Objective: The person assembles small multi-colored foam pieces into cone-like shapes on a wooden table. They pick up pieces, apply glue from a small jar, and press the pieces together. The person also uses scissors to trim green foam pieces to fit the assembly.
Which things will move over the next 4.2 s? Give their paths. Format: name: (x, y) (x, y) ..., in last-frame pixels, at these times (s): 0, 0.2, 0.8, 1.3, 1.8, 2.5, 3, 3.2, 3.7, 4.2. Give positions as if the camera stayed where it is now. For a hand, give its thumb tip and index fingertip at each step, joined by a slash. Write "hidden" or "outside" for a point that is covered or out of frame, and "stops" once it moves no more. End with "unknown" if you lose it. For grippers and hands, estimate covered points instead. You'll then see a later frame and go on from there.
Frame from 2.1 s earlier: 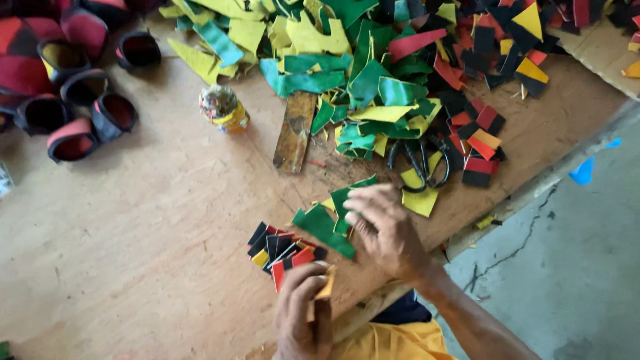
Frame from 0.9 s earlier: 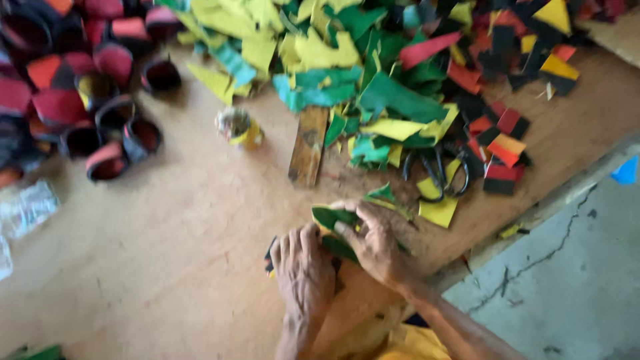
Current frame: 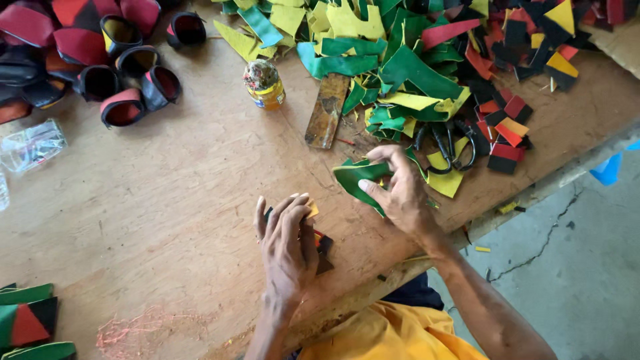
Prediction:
green notched foam piece: (360, 179) (361, 182) (363, 212) (356, 218) (349, 220) (343, 211) (344, 216) (344, 215) (341, 215) (339, 213)
black and orange foam piece: (308, 212) (305, 218) (328, 226) (327, 229) (320, 229) (316, 227) (319, 230) (316, 228) (313, 228) (308, 229)
left hand: (306, 219)/(306, 209) (303, 223)/(299, 209) (318, 220)/(326, 206) (337, 237)/(331, 210) (336, 235)/(328, 219) (328, 228)/(323, 214) (326, 228)/(324, 214) (324, 226)/(323, 215) (328, 228)/(324, 213) (322, 226)/(318, 210)
right hand: (362, 184)/(369, 162) (366, 191)/(366, 171) (359, 200)/(355, 185) (352, 224)/(340, 195) (355, 223)/(344, 188) (349, 220)/(341, 187) (346, 219)/(350, 206) (345, 218)/(348, 203) (342, 221)/(336, 195) (348, 245)/(331, 196)

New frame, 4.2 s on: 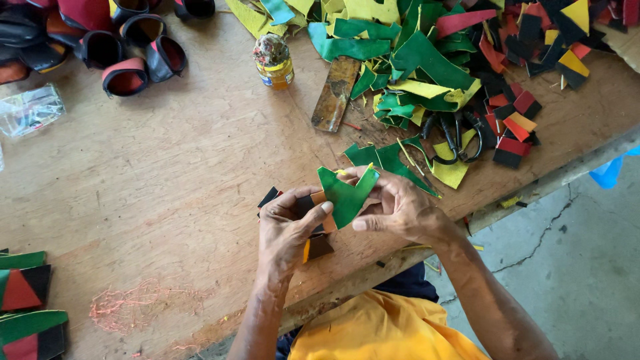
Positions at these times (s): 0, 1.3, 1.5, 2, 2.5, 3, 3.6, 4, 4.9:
green notched foam piece: (347, 195) (331, 166) (329, 162) (323, 159) (330, 172) (316, 146) (296, 173) (302, 172) (322, 175)
black and orange foam piece: (314, 209) (296, 178) (294, 174) (291, 171) (298, 178) (280, 177) (273, 176) (278, 174) (298, 175)
left hand: (329, 207)/(325, 190) (313, 179)/(310, 164) (310, 174)/(307, 160) (308, 172)/(304, 158) (314, 180)/(312, 169) (294, 175)/(288, 156) (282, 167)/(283, 165) (284, 172)/(283, 161) (305, 177)/(306, 162)
right hand: (355, 227)/(340, 177) (346, 208)/(337, 151) (345, 201)/(338, 156) (329, 175)/(326, 145) (336, 134)/(330, 119) (331, 156)/(338, 129) (299, 162)/(295, 153) (303, 160)/(301, 150) (322, 185)/(318, 145)

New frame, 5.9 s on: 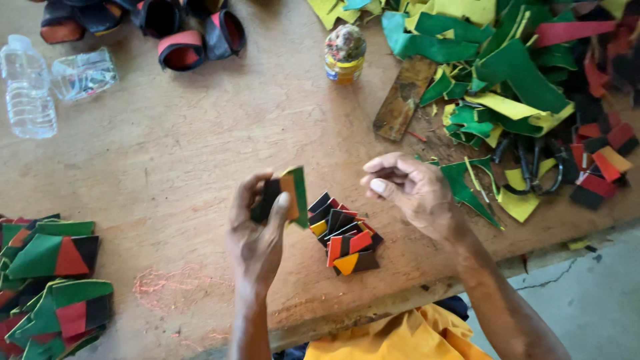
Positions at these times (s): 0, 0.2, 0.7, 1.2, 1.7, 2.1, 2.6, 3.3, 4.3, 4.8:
green notched foam piece: (298, 195) (287, 215) (295, 216) (299, 210) (294, 225) (293, 236) (296, 236) (257, 231) (232, 245) (232, 245)
black and orange foam piece: (278, 198) (273, 218) (280, 222) (281, 226) (272, 238) (271, 244) (272, 242) (241, 235) (220, 244) (220, 244)
yellow and dark brown foam piece: (354, 263) (354, 263) (354, 263) (354, 263) (354, 263) (354, 263) (354, 263) (354, 263) (353, 249) (353, 241)
left hand: (285, 198)/(271, 179) (277, 221)/(263, 205) (281, 223)/(273, 206) (277, 235)/(268, 216) (265, 243)/(255, 226) (256, 253)/(244, 232) (255, 253)/(243, 231) (230, 243)/(209, 227) (357, 266)/(360, 250) (346, 241)/(338, 226)
right hand: (374, 186)/(370, 170) (368, 188)/(365, 174) (356, 193)/(353, 178) (320, 204)/(311, 184) (292, 224)/(282, 208) (268, 239)/(254, 222) (271, 238)/(260, 218) (288, 223)/(280, 211) (376, 242)/(369, 232) (385, 241)/(375, 226)

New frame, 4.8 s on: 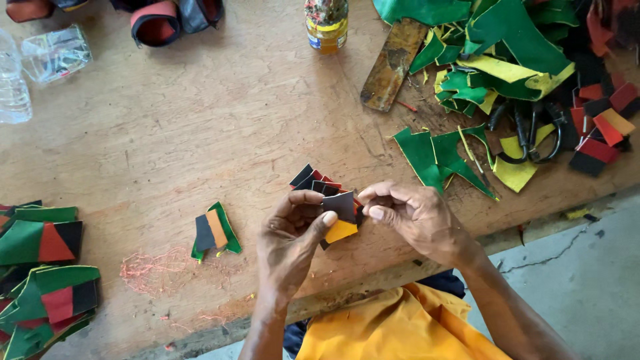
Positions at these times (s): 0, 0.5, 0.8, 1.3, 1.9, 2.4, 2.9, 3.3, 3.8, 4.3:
yellow and dark brown foam piece: (339, 216) (359, 201) (361, 195) (353, 185) (314, 122) (287, 77) (287, 77) (287, 77) (300, 100) (285, 58)
small glass glue jar: (326, 35) (326, 35) (326, 35) (326, 35) (326, 35) (300, 59) (355, 110) (344, 95) stops
glue-encrusted jar lid: (326, 9) (326, 9) (326, 9) (326, 9) (326, 9) (307, 42) (353, 12) (344, 57) stops
left hand: (330, 216)/(323, 201) (357, 214)/(341, 183) (355, 207)/(341, 173) (345, 192)/(343, 177) (304, 124)/(300, 119) (323, 103)/(273, 56) (356, 147)/(352, 91) (336, 143)/(323, 83) (307, 132)/(291, 108) (305, 119)/(279, 99)
right hand: (371, 215)/(361, 201) (373, 202)/(368, 183) (375, 192)/(372, 178) (367, 193)/(370, 175) (327, 84)/(340, 36) (273, 71)/(300, 27) (336, 27)/outside (335, 61)/(341, 11) (355, 127)/(335, 71) (327, 134)/(322, 94)

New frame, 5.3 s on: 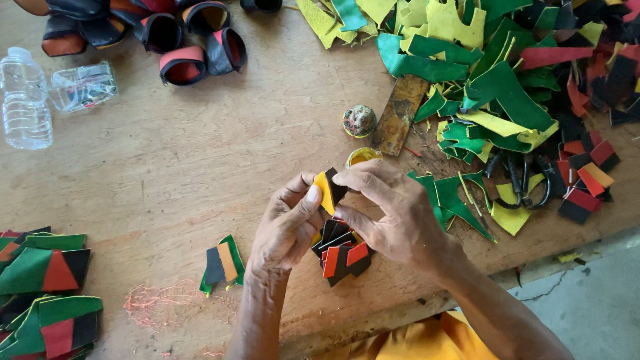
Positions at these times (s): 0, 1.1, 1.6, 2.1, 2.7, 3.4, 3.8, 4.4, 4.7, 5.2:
yellow and dark brown foam piece: (329, 190) (320, 206) (322, 213) (325, 214) (321, 209) (319, 209) (317, 211) (315, 218) (316, 221) (314, 207)
left hand: (315, 189)/(325, 186) (310, 202)/(312, 198) (317, 210)/(320, 200) (320, 209)/(324, 200) (315, 207)/(315, 198) (309, 204)/(312, 198) (306, 206)/(310, 199) (311, 213)/(317, 202) (313, 220)/(317, 206) (308, 208)/(311, 198)
right hand: (334, 211)/(340, 177) (377, 200)/(362, 163) (387, 203)/(383, 174) (350, 260)/(330, 194) (355, 241)/(331, 210) (355, 236)/(325, 225) (360, 226)/(330, 212) (345, 225)/(315, 211) (346, 224)/(320, 203) (353, 246)/(318, 231)

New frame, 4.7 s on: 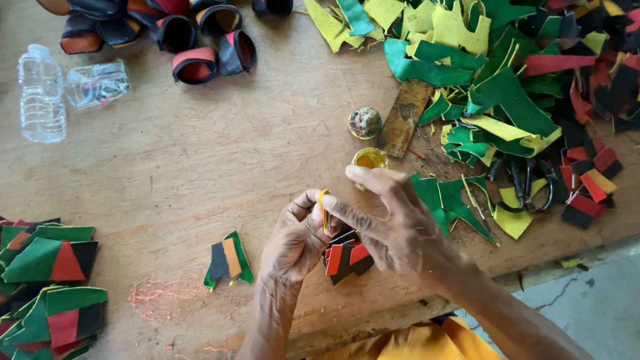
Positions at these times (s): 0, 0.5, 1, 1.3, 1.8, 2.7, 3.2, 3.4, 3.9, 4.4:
yellow and dark brown foam piece: (325, 210) (322, 198) (306, 165) (289, 162) stops
small glass glue jar: (370, 166) (370, 166) (370, 166) (370, 166) (370, 166) (361, 167) (339, 159) (341, 165) (347, 165) (338, 132)
glue-encrusted jar lid: (365, 123) (365, 123) (365, 123) (365, 123) (362, 119) (364, 147) (336, 135) (340, 141) (346, 143) (337, 113)
left hand: (320, 213)/(323, 200) (314, 203)/(317, 194) (295, 168)/(293, 166) (266, 168)/(258, 160) (372, 197)/(350, 149) (375, 184)/(345, 120) (352, 160)/(318, 123) (347, 159)/(328, 129) (357, 169)/(335, 119) (344, 138)/(326, 91)
right hand: (351, 217)/(328, 194) (358, 239)/(326, 222) (393, 201)/(382, 175) (409, 178)/(407, 142) (357, 127)/(348, 85) (361, 178)/(355, 127) (344, 149)/(349, 124) (348, 150)/(344, 139) (364, 177)/(365, 144) (365, 265)/(362, 236)

